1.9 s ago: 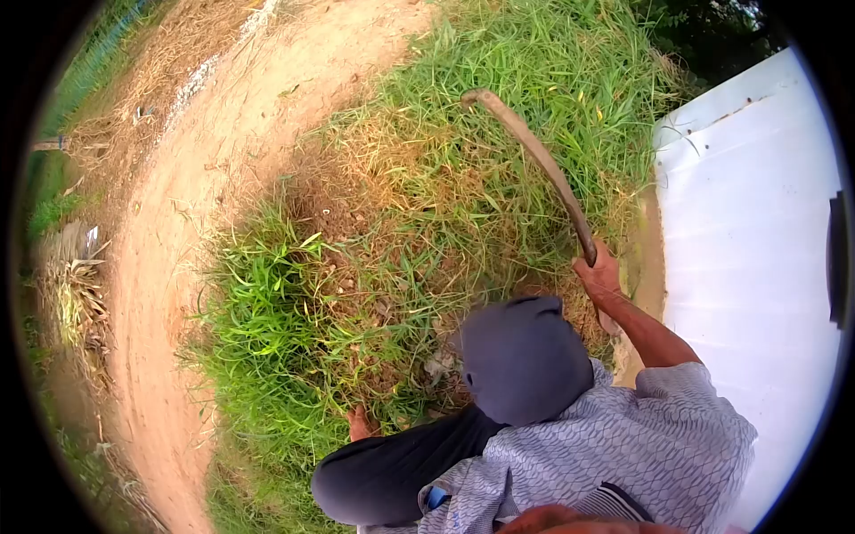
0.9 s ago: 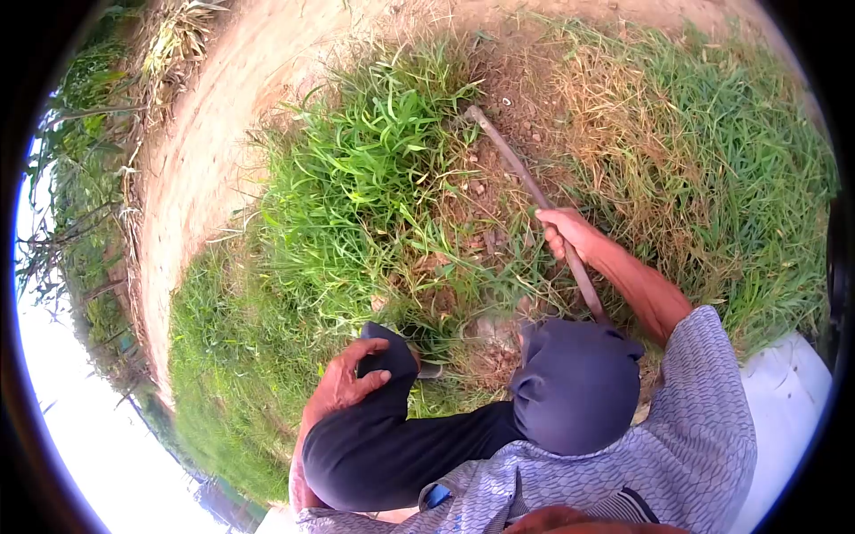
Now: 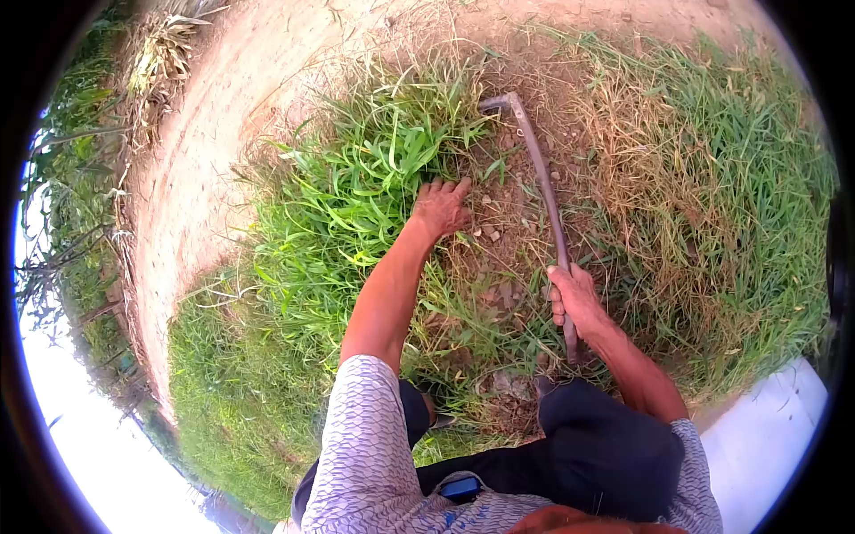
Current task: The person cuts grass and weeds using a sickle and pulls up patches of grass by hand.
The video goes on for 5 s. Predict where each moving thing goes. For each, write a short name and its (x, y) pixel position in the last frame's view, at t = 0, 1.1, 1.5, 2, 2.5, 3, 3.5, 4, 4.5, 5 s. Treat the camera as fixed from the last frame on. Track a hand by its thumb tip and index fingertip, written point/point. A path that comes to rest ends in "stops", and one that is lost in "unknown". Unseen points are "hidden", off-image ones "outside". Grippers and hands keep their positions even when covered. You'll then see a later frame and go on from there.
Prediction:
sickle with long wooden handle: (545, 190) (513, 232) (515, 228) (527, 290) (520, 226) (522, 292) (540, 241) (518, 261) (480, 280) (511, 304)
bundle of green and dry cut grass: (394, 160) (364, 239) (359, 248) (384, 200) (371, 203) (372, 302) (365, 371) (344, 358) (360, 391) (373, 373)
left hand: (470, 210)/(464, 178) (385, 296)/(383, 287) (383, 305)/(379, 303) (432, 249)/(455, 206) (408, 254)/(394, 243) (391, 359)/(381, 357) (374, 412)/(361, 411) (348, 397)/(336, 397) (358, 434)/(346, 430) (365, 340)/(375, 298)
right hand: (553, 268)/(558, 278) (551, 320)/(556, 327) (551, 321)/(557, 329) (582, 376)/(594, 377) (566, 332)/(575, 344) (608, 395)/(618, 393) (579, 317)/(584, 320) (559, 341)/(564, 343) (546, 354)/(559, 354) (588, 398)/(599, 388)

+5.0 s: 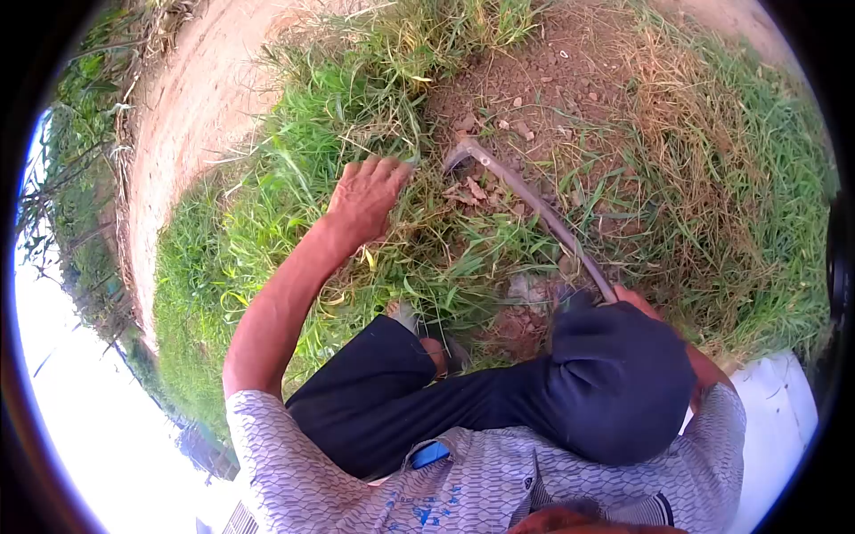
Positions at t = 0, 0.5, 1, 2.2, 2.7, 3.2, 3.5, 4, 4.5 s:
sickle with long wooden handle: (536, 203) (541, 204) (591, 230) (557, 215) (529, 204) (492, 173) (483, 157) (497, 135) (458, 171)
bundle of green and dry cut grass: (381, 254) (396, 215) (398, 256) (409, 288) (376, 299) (390, 284) (390, 284) (395, 278) (382, 292)
left hand: (379, 214)/(399, 168) (437, 207)/(404, 192) (428, 251)/(401, 253) (414, 299)/(400, 299) (366, 328)/(351, 329) (401, 226)/(380, 205) (391, 214)/(374, 175) (380, 244)/(375, 245) (341, 306)/(332, 303)
right hand: (607, 313)/(616, 308) (607, 323)/(614, 317) (643, 348)/(646, 351) (600, 375)/(609, 375) (610, 307)/(610, 319) (545, 248)/(555, 253) (533, 235)/(544, 244) (556, 231)/(566, 239) (502, 226)/(512, 234)

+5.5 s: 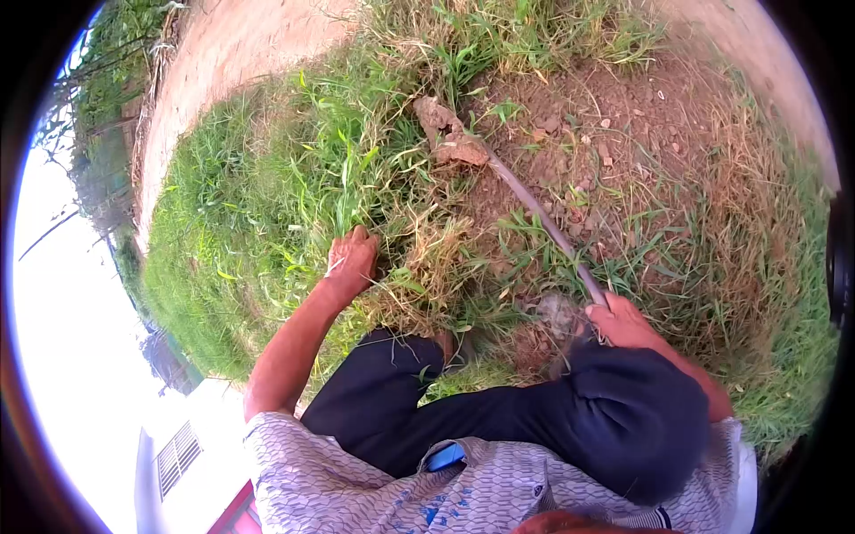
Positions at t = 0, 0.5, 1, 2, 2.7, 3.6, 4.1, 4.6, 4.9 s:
sickle with long wooden handle: (529, 200) (545, 237) (572, 156) (635, 139) (606, 147) (734, 167) (724, 140) (698, 168) (587, 173)
bundle of green and dry cut grass: (421, 267) (433, 268) (445, 275) (456, 271) (457, 268) (456, 274) (458, 271) (455, 282) (462, 292)
left hand: (373, 254)/(370, 248) (437, 200)/(465, 167) (423, 249)/(410, 251) (423, 267)/(408, 256) (427, 265)/(412, 254) (429, 262)/(411, 249) (430, 261)/(414, 247) (433, 258)/(419, 243) (449, 255)/(433, 224)
right hand: (591, 310)/(603, 307) (618, 347)/(628, 346) (618, 299)/(626, 303) (640, 246)/(640, 257) (608, 239)/(610, 247) (682, 220)/(681, 232) (675, 206)/(675, 218) (671, 302)/(674, 306) (627, 304)/(632, 308)

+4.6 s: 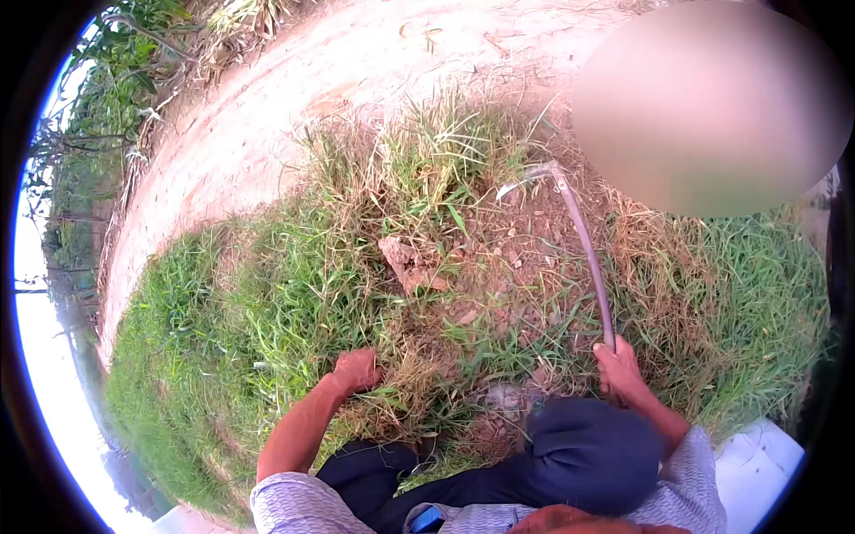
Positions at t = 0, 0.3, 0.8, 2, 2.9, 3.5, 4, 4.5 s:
sickle with long wooden handle: (585, 238) (487, 276) (539, 335) (459, 372) (463, 399) (479, 372) (481, 377) (485, 393)
bundle of green and dry cut grass: (405, 384) (412, 388) (417, 396) (398, 391) (399, 401) (403, 400) (394, 422) (380, 431)
left hand: (385, 371)/(372, 362) (397, 365)/(382, 345) (398, 373)/(390, 377) (376, 380)/(375, 373) (374, 382)/(372, 375) (375, 394)/(374, 387) (365, 412)/(367, 406) (350, 420)/(344, 419)
right hand: (596, 350)/(601, 353) (548, 363)/(556, 366) (605, 402)/(602, 404) (494, 452)/(507, 453) (461, 462)/(468, 467) (468, 441)/(477, 447) (482, 452)/(494, 454) (488, 462)/(501, 461)

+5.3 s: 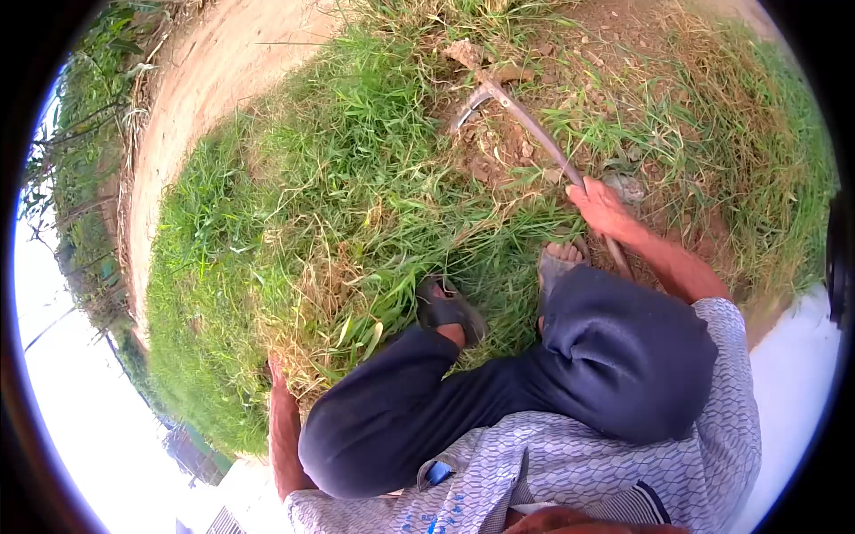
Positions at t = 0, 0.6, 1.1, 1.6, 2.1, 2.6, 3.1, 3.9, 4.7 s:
sickle with long wooden handle: (542, 138) (579, 119) (565, 69) (568, 36) (489, 80) (472, 60) (473, 60) (530, 72) (501, 67)
bundle of green and dry cut grass: (321, 314) (372, 227) (354, 259) (372, 247) (375, 260) (378, 260) (379, 253) (399, 230) (372, 235)
left hand: (302, 340)/(309, 328) (314, 218)/(322, 211) (314, 285)/(320, 275) (318, 254)/(327, 236) (324, 269)/(330, 250) (324, 270)/(332, 250) (324, 260)/(333, 242) (409, 135)/(403, 98) (348, 191)/(350, 193)
right hand: (576, 188)/(586, 198) (605, 197)/(613, 200) (592, 108)/(600, 104) (580, 80)/(585, 93) (505, 119)/(512, 132) (475, 98)/(483, 108) (482, 91)/(490, 103) (554, 152)/(562, 168) (525, 121)/(536, 136)

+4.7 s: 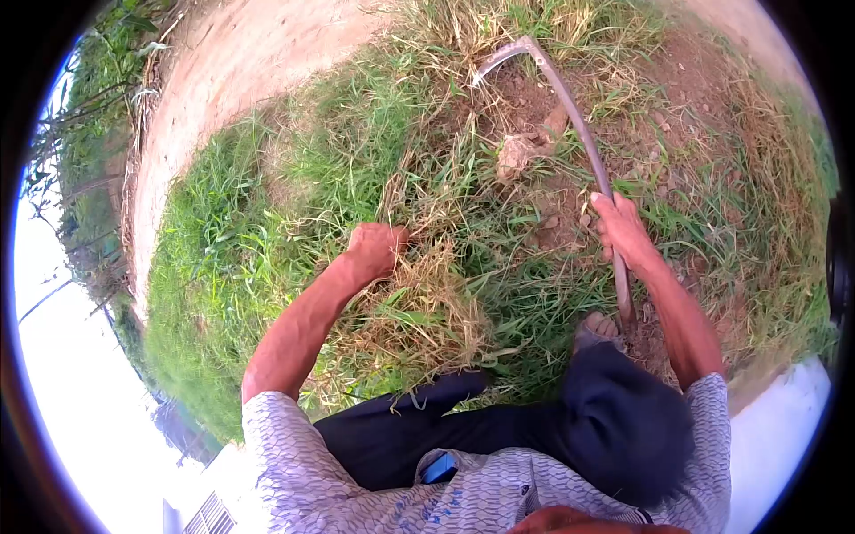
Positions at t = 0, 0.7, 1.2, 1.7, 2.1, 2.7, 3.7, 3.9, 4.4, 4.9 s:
sickle with long wooden handle: (584, 136) (573, 191) (570, 159) (570, 163) (570, 169) (572, 205) (561, 158) (549, 213) (524, 191) (534, 198)
bundle of green and dry cut grass: (421, 307) (416, 310) (430, 289) stops
small handful of green grass: hidden hidden (447, 141) (436, 147) (439, 154) (460, 149) (412, 164) (422, 165) (416, 169) (409, 176)
left hand: (390, 246)/(392, 247) (371, 290)/(371, 284) (495, 163)/(467, 144) (452, 159)/(443, 166) (454, 169)/(444, 179) (468, 183)/(472, 145) (407, 197)/(400, 195) (415, 195)/(404, 196) (415, 194)/(397, 196) (410, 202)/(390, 206)
right hand: (601, 208)/(606, 223) (601, 274)/(605, 278) (585, 231)/(593, 241) (587, 225)/(591, 240) (597, 249)/(603, 260) (611, 296)/(621, 305) (573, 220)/(580, 242) (595, 283)/(606, 291) (551, 248)/(565, 260) (575, 262)/(587, 274)

